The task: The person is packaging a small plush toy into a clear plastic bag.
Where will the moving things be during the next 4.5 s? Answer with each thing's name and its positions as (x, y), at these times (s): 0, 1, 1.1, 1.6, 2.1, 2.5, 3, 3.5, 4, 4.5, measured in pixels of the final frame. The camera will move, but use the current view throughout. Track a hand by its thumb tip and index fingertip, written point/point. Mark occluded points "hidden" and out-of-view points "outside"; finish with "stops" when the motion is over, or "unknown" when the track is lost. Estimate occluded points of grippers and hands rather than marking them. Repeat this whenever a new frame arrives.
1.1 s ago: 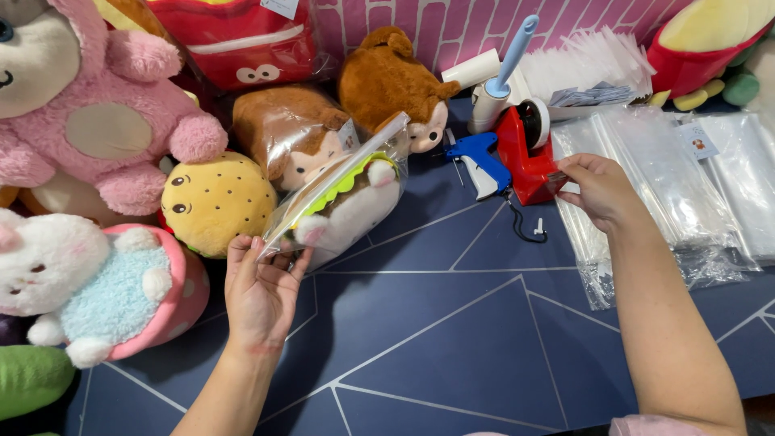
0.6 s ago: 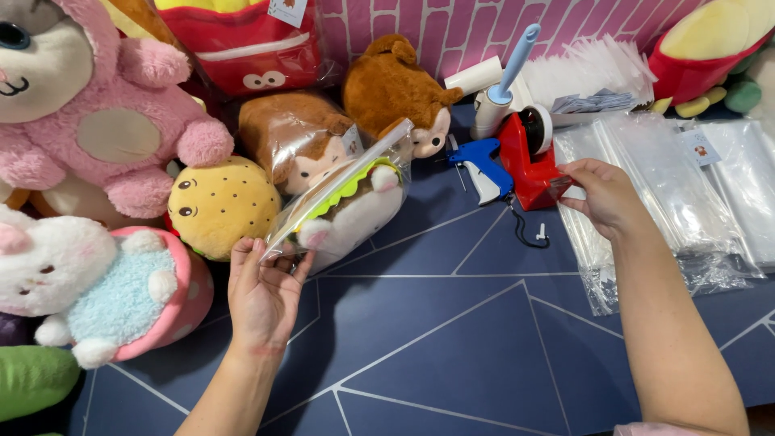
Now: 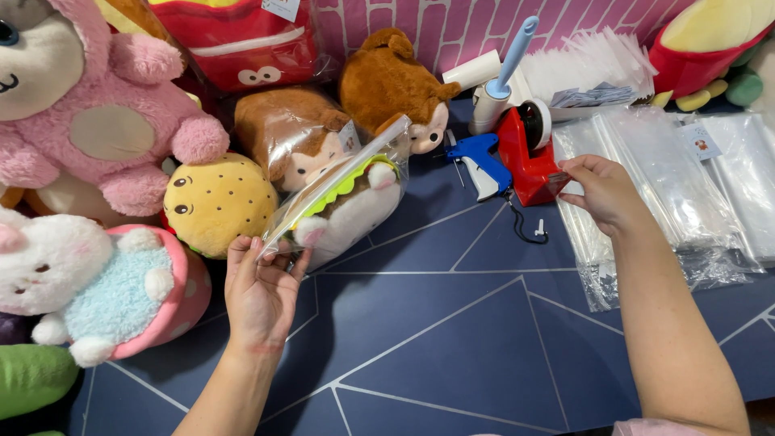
right hand: (563, 167)/(558, 171) (563, 167)/(560, 175) (561, 170)/(560, 177) (563, 168)/(557, 173) (559, 172)/(559, 182) (560, 171)/(556, 176) (563, 173)/(560, 181) (560, 179)/(562, 187) (567, 190)/(575, 185) (568, 181)/(578, 178)

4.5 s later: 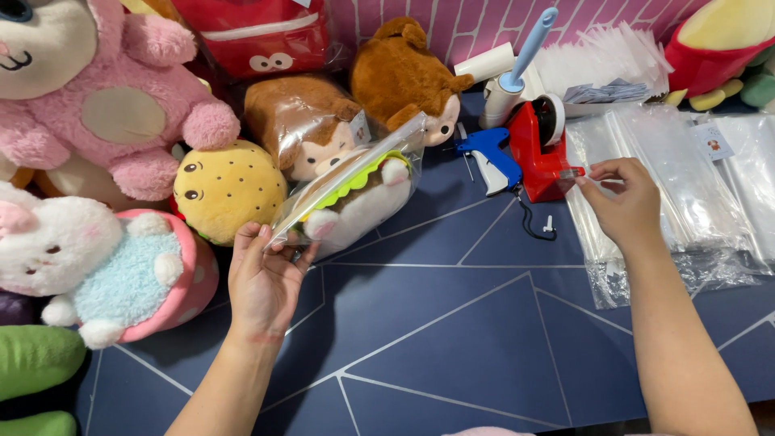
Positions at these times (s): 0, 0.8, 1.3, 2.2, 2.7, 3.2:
bear sandwich plush in a clear plastic bag: (354, 199) (351, 211) (391, 282) (404, 271) (381, 227) (362, 180)
left hand: (267, 229)/(259, 236) (286, 235)/(281, 223) (260, 246)/(225, 252) (365, 275)/(358, 248) (344, 274)/(298, 210) (337, 224)/(279, 188)
right hand: (580, 179)/(590, 176) (429, 159)/(427, 147) (525, 185)/(528, 173) (484, 258)/(501, 217) (434, 262)/(449, 200) (408, 187)/(426, 146)

